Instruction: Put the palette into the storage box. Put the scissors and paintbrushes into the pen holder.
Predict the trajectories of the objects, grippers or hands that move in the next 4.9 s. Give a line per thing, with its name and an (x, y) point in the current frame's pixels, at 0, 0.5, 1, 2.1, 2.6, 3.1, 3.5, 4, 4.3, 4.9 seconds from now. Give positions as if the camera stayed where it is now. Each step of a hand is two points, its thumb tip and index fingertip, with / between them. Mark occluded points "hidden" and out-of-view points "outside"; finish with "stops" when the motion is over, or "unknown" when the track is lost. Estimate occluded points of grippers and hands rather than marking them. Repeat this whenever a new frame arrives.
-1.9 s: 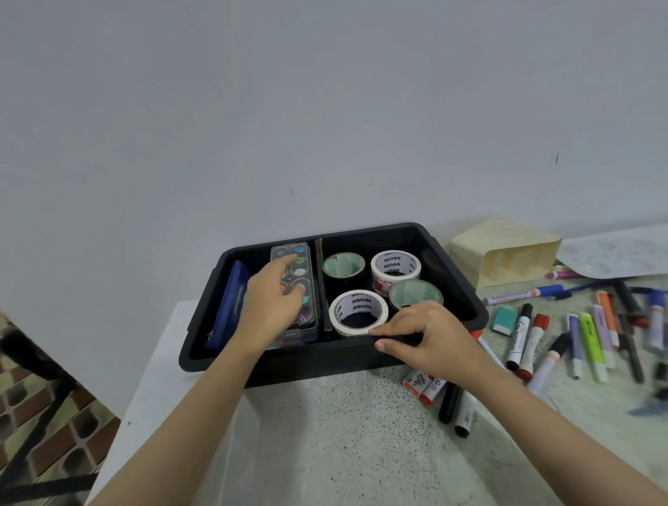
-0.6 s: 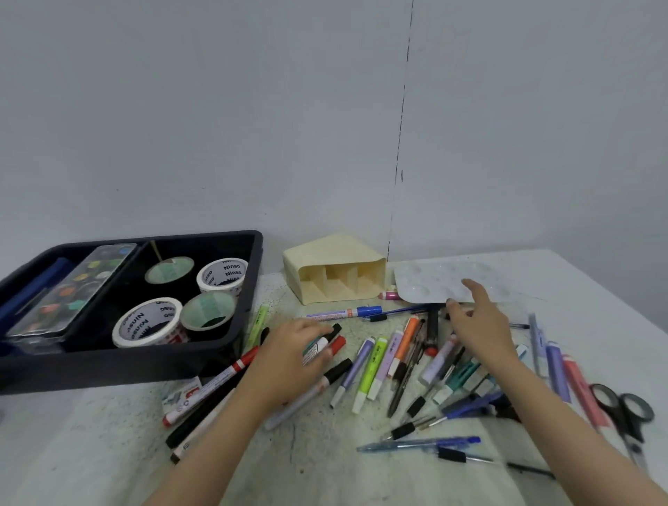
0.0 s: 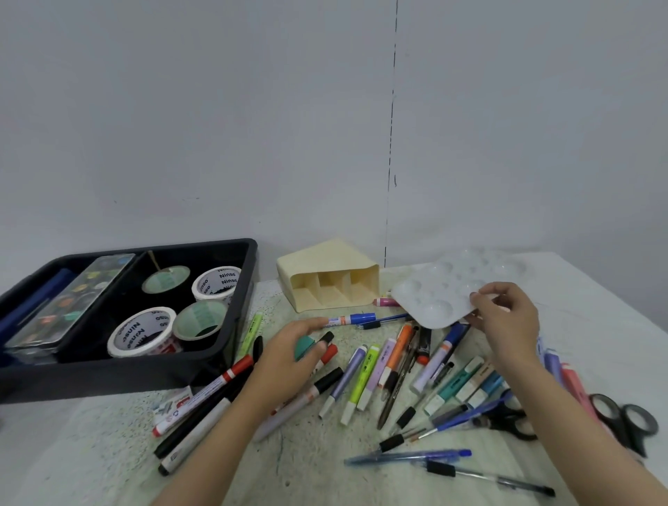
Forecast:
white paint palette: (457, 286) (347, 325) (128, 284) (23, 312) (27, 316) (5, 321) stops
left hand: (325, 340)/(333, 316) (307, 324)/(313, 296) (59, 275)/(47, 254) outside outside (186, 278)/(199, 260) (293, 287)/(299, 254) (300, 262)/(299, 243) (277, 261)/(289, 252) (280, 274)/(292, 242)
right hand: (473, 294)/(478, 293) (391, 319)/(389, 302) (231, 321)/(226, 296) (162, 319)/(203, 299) (165, 317)/(199, 300) (262, 305)/(264, 290) (366, 264)/(372, 245) (377, 261)/(372, 249) (366, 257)/(366, 233) (330, 266)/(349, 228)

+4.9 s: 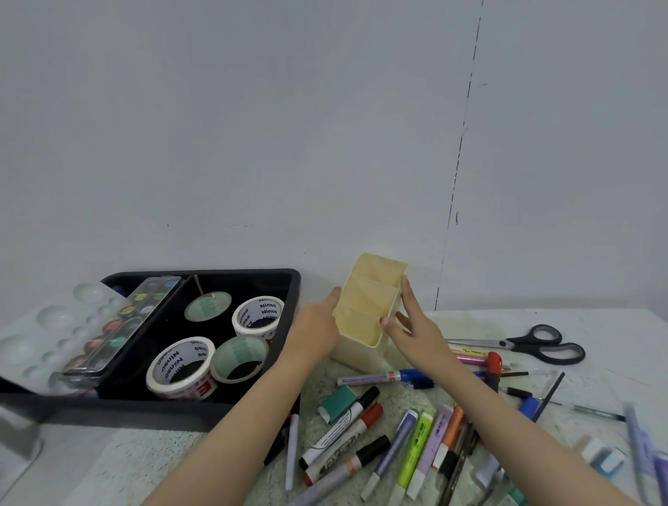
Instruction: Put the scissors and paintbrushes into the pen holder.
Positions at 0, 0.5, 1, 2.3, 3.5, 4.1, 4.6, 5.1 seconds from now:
cream pen holder: (367, 311) (354, 314) (352, 321) stops
large black-handled scissors: (519, 344) (519, 344) (519, 344) (508, 341) (485, 374) (499, 391) (538, 400) (543, 417)
small black-handled scissors: hidden hidden hidden outside outside outside (581, 415) (545, 413)
left hand: (324, 315)/(338, 279) (334, 333)/(324, 299) (332, 351)/(317, 313) (449, 377)/(468, 354) (507, 386)/(530, 396) (521, 400)/(545, 411) (556, 393)/(601, 436) (557, 406)/(587, 447)
right hand: (380, 314)/(404, 271) (368, 321)/(383, 280) (361, 343)/(381, 294) (551, 348)/(577, 350) (609, 486)/(635, 486) outside (623, 375)/(627, 378) outside

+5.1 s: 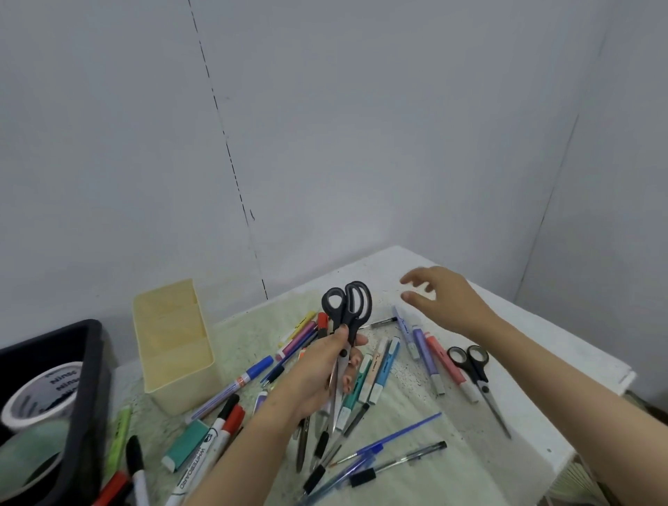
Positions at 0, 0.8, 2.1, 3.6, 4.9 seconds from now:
large black-handled scissors: (347, 339) (365, 341) (357, 348) (202, 225) (166, 280)
small black-handled scissors: (340, 334) (358, 333) (349, 333) (187, 226) (168, 300)
small black-handled scissors: (480, 382) (486, 351) (369, 326) (200, 217) (178, 293)
left hand: (346, 325)/(369, 343) (367, 326)/(390, 338) (371, 343)/(389, 350) (202, 341)/(136, 309) (155, 308)/(159, 288)
right hand: (399, 289)/(399, 279) (461, 313)/(473, 312) (355, 303)/(343, 278) (207, 209)/(188, 180) (178, 247)/(162, 244)

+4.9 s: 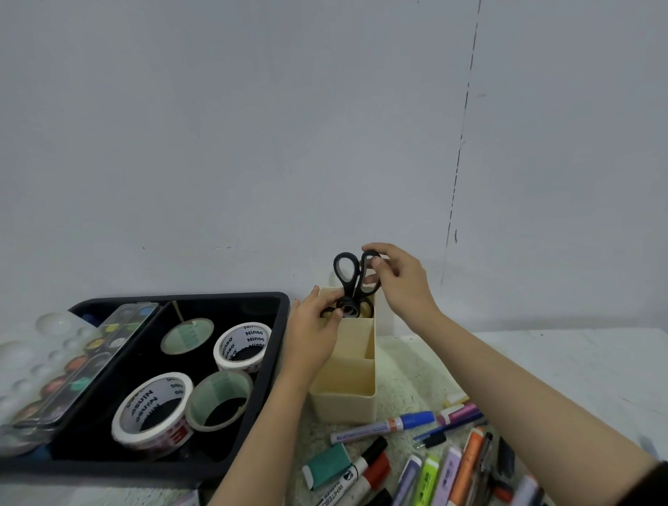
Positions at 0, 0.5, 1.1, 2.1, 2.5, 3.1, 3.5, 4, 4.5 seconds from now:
left hand: (336, 309)/(345, 291) (341, 300)/(344, 291) (340, 299)/(342, 287) (328, 297)/(335, 289) (330, 302)/(341, 285) (340, 300)/(332, 267) (349, 298)/(334, 277) (343, 302)/(333, 283) (364, 364)/(369, 346)
right hand: (375, 257)/(362, 249) (379, 266)/(378, 253) (360, 285)/(361, 285) (356, 299)/(359, 283) (365, 293)/(373, 241) (384, 263)/(376, 250) (363, 288)/(384, 258) (371, 292)/(384, 270) (452, 421)/(435, 422)

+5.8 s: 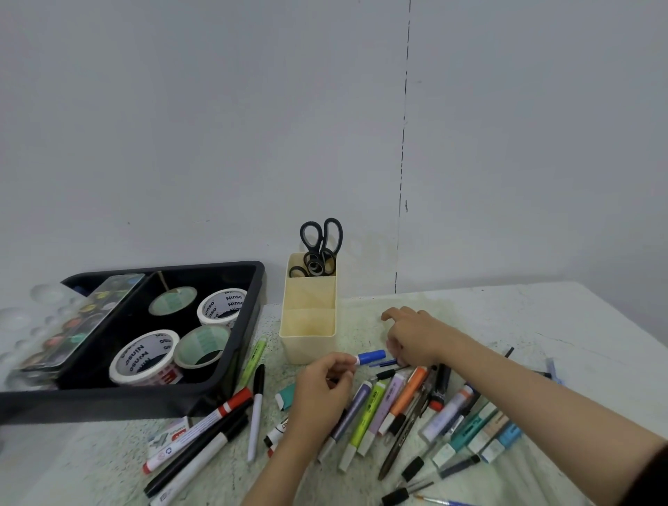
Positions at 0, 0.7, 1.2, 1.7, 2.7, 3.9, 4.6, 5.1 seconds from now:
short blue paintbrush: (388, 363) (390, 374) (369, 384) (368, 369) (392, 380) (378, 388) (393, 383) (395, 382)
black paintbrush: hidden hidden (435, 354) (485, 302) (396, 392) (383, 393) (399, 390) (398, 394)
black paintbrush: hidden (510, 382) (510, 382) (510, 382) (511, 385) (402, 409) (419, 408) (414, 404)
long blue paintbrush: hidden outside outside outside outside outside (426, 378) (409, 379)
left hand: (348, 374)/(361, 361) (395, 368)/(408, 361) (377, 358)/(398, 357) (369, 341)/(393, 337) (402, 355)/(426, 356) (391, 361)/(411, 354) (407, 362)/(433, 358) (413, 371)/(439, 370)
right hand: (397, 353)/(394, 356) (407, 388)/(391, 381) (480, 344)/(477, 345) (508, 257)/(509, 246) (463, 408)/(440, 404) (444, 476)/(453, 493) (431, 325)/(435, 334) (418, 319)/(405, 294)

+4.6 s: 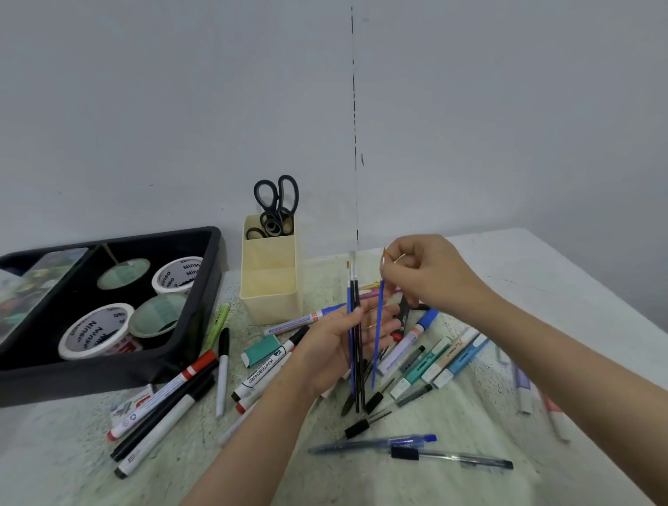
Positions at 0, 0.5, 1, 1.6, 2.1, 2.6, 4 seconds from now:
short blue paintbrush: (351, 329) (353, 326) (350, 323) (281, 228) (262, 167) (273, 160) (233, 172)
black paintbrush: (356, 334) (355, 336) (352, 347) (276, 243) (252, 176) (264, 166) (234, 174)
black paintbrush: (360, 336) (355, 332) (345, 338) (224, 227) (214, 161) (227, 154) (185, 153)
long blue paintbrush: (379, 318) (366, 323) (363, 323) (292, 231) (266, 169) (276, 163) (240, 171)
left hand: (364, 308)/(388, 302) (369, 316)/(393, 312) (369, 313)/(393, 308) (247, 284)/(248, 266) (260, 292)/(236, 265) (260, 296)/(236, 268) (249, 196)/(221, 180)
right hand: (383, 269)/(385, 277) (372, 266)/(359, 243) (357, 268)/(349, 255) (305, 170)/(302, 167) (285, 123)/(279, 120) (289, 111)/(280, 114) (225, 120)/(218, 123)

